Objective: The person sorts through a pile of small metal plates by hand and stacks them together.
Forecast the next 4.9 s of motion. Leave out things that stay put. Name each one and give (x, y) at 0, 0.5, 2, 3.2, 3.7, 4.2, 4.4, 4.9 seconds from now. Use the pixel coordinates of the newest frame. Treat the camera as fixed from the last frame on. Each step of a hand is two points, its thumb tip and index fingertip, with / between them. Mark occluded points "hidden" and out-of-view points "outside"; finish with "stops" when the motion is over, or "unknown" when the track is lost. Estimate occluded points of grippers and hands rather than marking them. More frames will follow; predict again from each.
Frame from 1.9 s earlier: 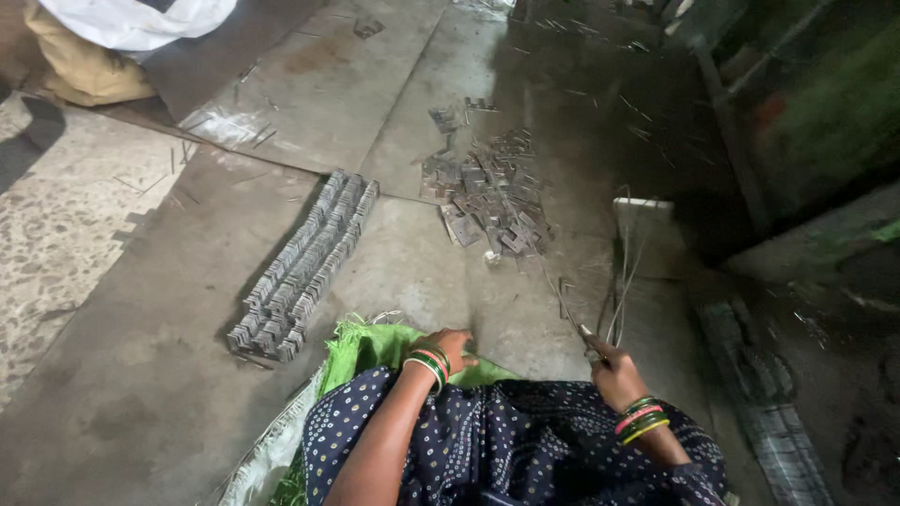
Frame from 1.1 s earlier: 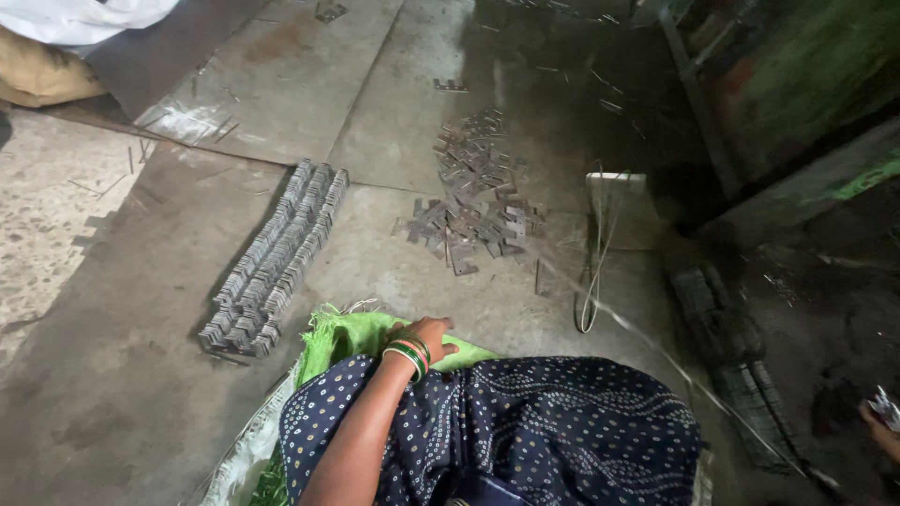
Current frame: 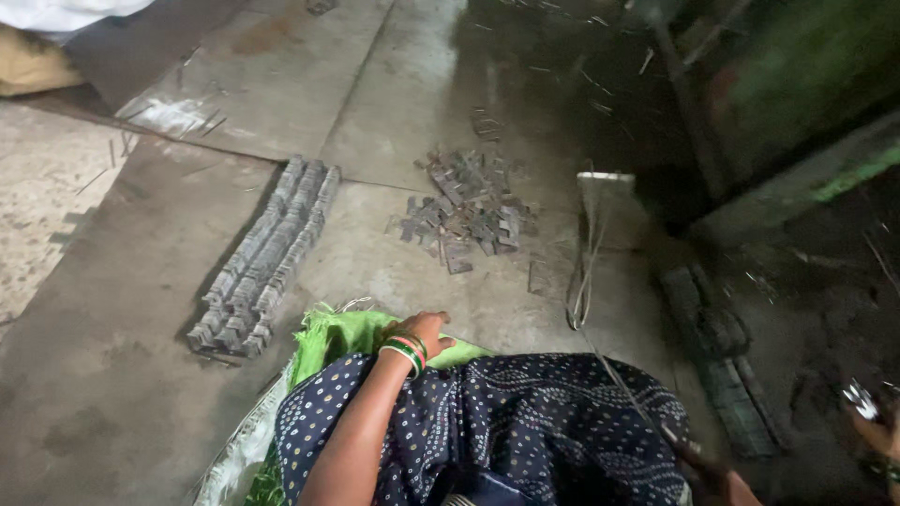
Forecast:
long thin metal rod: (591, 344) (584, 269) (595, 204) (614, 192) (602, 160) (576, 155) stops
left hand: (454, 344)/(449, 321) (455, 340)/(449, 318) (451, 337)/(446, 317) (469, 314)/(468, 302) (400, 233)/(417, 237) (393, 232)/(407, 236) stops
right hand: (705, 456)/(699, 445) (639, 378)/(634, 359) (628, 299)/(625, 282) (650, 325)/(654, 307) (588, 284)/(597, 274) (455, 189)/(473, 160) (452, 192)/(466, 170) (480, 210)/(497, 201)

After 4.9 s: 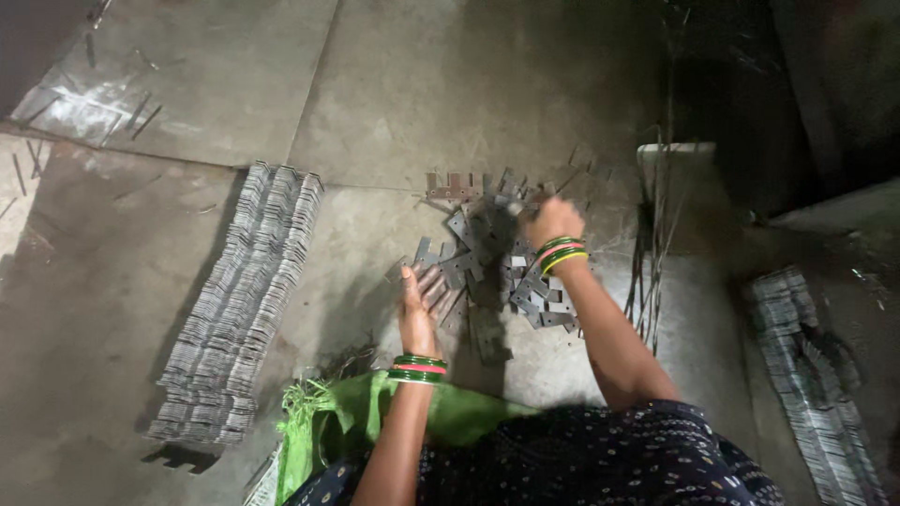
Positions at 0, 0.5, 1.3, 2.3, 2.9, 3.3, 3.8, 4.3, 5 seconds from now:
small stack of E-shaped metal plates: hidden hidden (437, 306) (436, 297) (433, 302) (423, 303) (416, 298) (400, 298) (408, 295)
left hand: (402, 275)/(419, 266) (414, 274)/(430, 267) (406, 277)/(424, 267) (399, 268)/(431, 266) (385, 274)/(422, 261) (380, 278)/(413, 267) (399, 272)/(400, 259) (357, 267)/(384, 256) (360, 265)/(391, 258)
right hand: (513, 216)/(535, 201) (506, 221)/(528, 219) (503, 215)/(480, 197) (503, 238)/(477, 221) (477, 230)/(482, 219) (489, 239)/(498, 231) (464, 251)/(451, 234) (468, 260)/(453, 245) (457, 259)/(454, 242)

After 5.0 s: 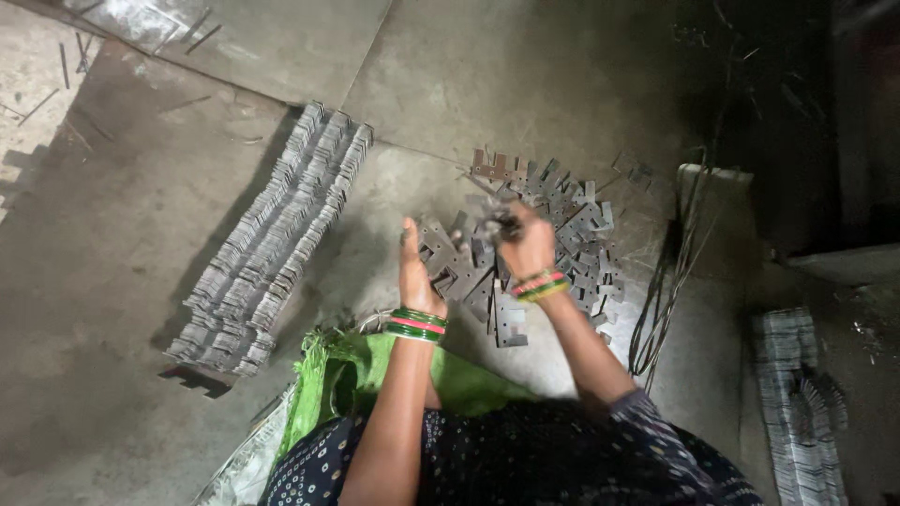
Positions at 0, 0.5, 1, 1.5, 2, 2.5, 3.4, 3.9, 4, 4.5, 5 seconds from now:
small stack of E-shaped metal plates: (444, 261) (457, 272) (459, 275) (481, 279) (492, 288) (486, 277) (459, 270) (461, 270) (458, 268) (468, 266) (458, 265)
left hand: (403, 222)/(433, 222) (429, 228)/(460, 238) (424, 230)/(459, 234) (453, 241)/(490, 248) (471, 245)/(486, 244) (471, 243)/(490, 247) (423, 241)/(446, 237) (450, 253)/(460, 246) (438, 247)/(459, 243) (465, 258)/(469, 244) (452, 247)/(463, 242)
right hand: (495, 235)/(495, 218) (509, 206)/(538, 191) (533, 238)/(532, 215) (596, 227)/(583, 214) (580, 277)/(599, 265) (568, 258)/(585, 252) (492, 215)/(498, 197) (501, 199)/(500, 179) (510, 209)/(508, 188) (540, 222)/(559, 218) (538, 218)/(553, 209)

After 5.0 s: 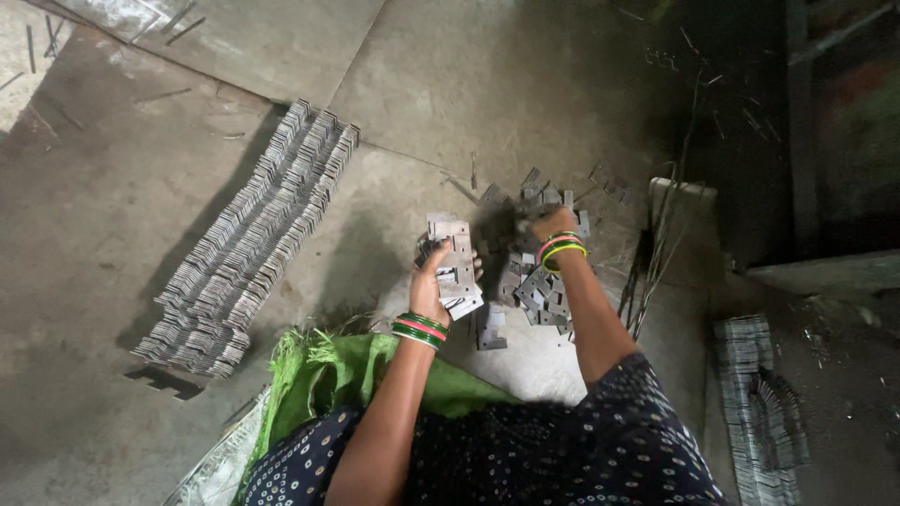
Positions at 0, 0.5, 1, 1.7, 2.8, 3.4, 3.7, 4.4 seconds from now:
small stack of E-shaped metal plates: (453, 264) (462, 268) (463, 269) (471, 276) (476, 282) (469, 276) (463, 271) (461, 272)
left hand: (448, 246)/(458, 242) (431, 236)/(466, 241) (446, 238)/(475, 242) (464, 249)/(461, 241) (477, 259)/(481, 254) (466, 252)/(479, 252) (466, 254)/(475, 253) (455, 245)/(456, 241)
right hand: (526, 222)/(539, 213) (555, 257)/(547, 234) (570, 262)/(581, 255) (556, 281)/(579, 270) (561, 287)/(542, 272) (500, 278)/(515, 271) (496, 300)/(506, 287) (537, 287)/(538, 269)

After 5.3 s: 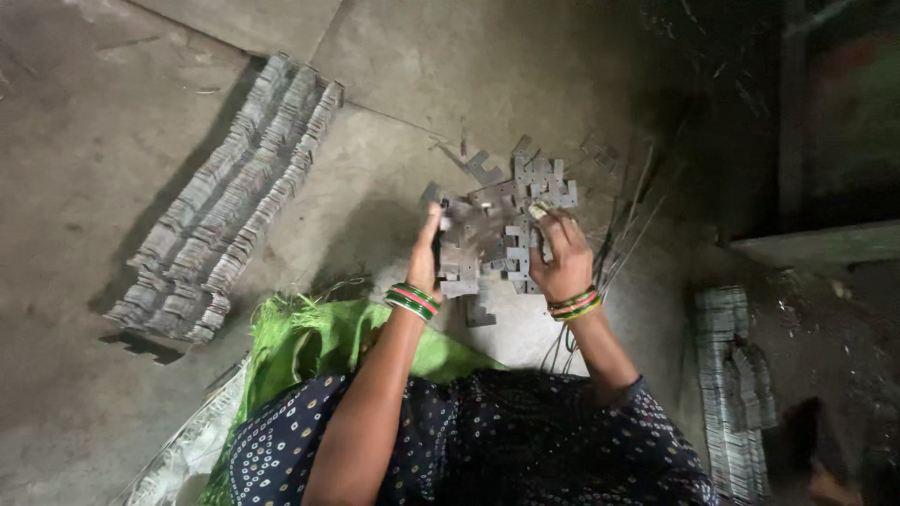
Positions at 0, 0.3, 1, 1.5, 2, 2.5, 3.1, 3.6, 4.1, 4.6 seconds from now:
small stack of E-shaped metal plates: (457, 249) (460, 246) (454, 239) (442, 240) (447, 239) (436, 239) (441, 239) (443, 235) (433, 233) (434, 233)
left hand: (439, 211)/(464, 225) (459, 228)/(470, 225) (457, 229)/(461, 223) (447, 220)/(451, 215) (434, 209)/(453, 216) (423, 206)/(438, 210) (436, 216)/(445, 210) (416, 206)/(435, 205) (433, 213)/(440, 208) (412, 204)/(436, 206)
right hand: (537, 240)/(538, 217) (515, 257)/(530, 247) (507, 261)/(494, 241) (543, 263)/(544, 248) (473, 257)/(466, 240) (499, 223)/(496, 213) (506, 264)/(501, 239) (493, 217)/(499, 196) (492, 238)/(492, 199) (505, 201)/(508, 183)

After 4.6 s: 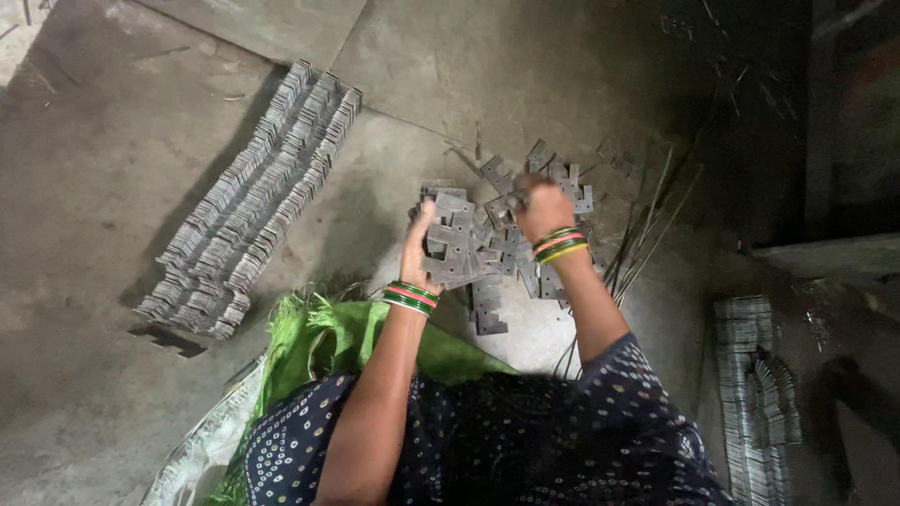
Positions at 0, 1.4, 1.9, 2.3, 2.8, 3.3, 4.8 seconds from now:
left hand: (427, 207)/(450, 210) (409, 202)/(435, 197) (416, 210)/(439, 210) (434, 210)/(449, 207) (439, 215)/(453, 214) (446, 214)/(458, 215) (439, 213)/(454, 207)
right hand: (519, 206)/(522, 188) (520, 198)/(515, 184) (508, 194)/(514, 194) (508, 206)/(503, 194) (480, 304)/(495, 296) (537, 266)/(536, 254) (506, 278)/(521, 268)

